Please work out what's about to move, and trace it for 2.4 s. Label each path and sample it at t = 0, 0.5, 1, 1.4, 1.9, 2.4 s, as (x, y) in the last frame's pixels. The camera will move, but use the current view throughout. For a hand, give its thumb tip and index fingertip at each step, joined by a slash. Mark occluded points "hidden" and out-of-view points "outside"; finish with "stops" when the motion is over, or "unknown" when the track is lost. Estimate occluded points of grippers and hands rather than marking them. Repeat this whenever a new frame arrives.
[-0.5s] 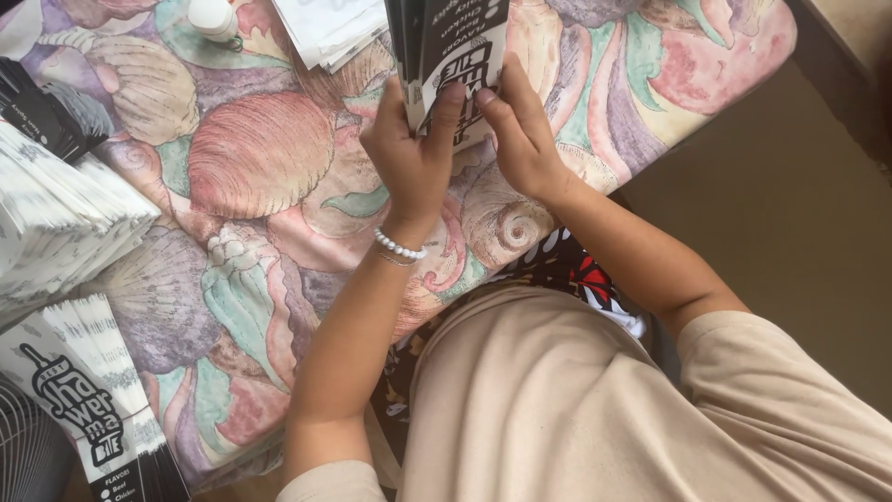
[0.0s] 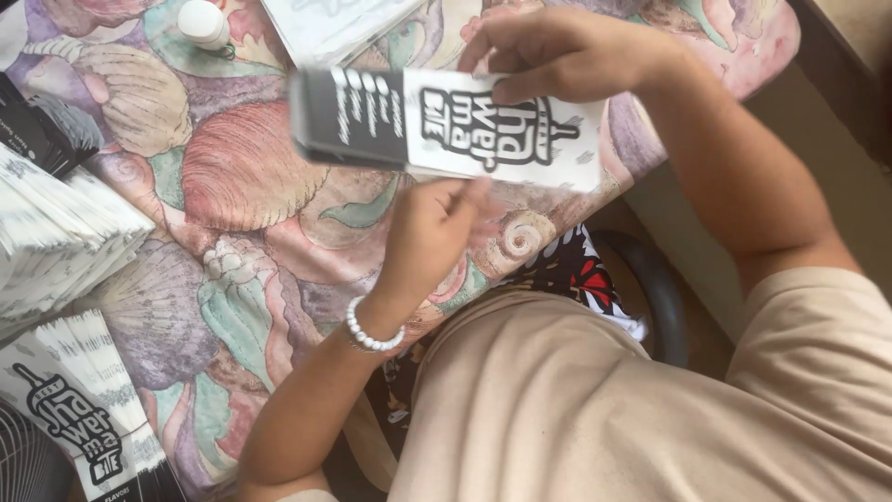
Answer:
stack of black-and-white shawarma wrappers: (457, 125) (490, 127) (492, 123) (483, 122) (494, 121) (494, 121)
left hand: (487, 183)/(498, 212) (433, 147)/(433, 151) (449, 171)/(439, 146) (448, 168)/(431, 164) (418, 187)/(459, 154) (423, 164)/(437, 151)
right hand: (496, 93)/(462, 81) (500, 107)/(476, 76) (493, 169)/(489, 160) (498, 170)/(487, 158) (576, 167)/(553, 150) (540, 165)/(510, 153)

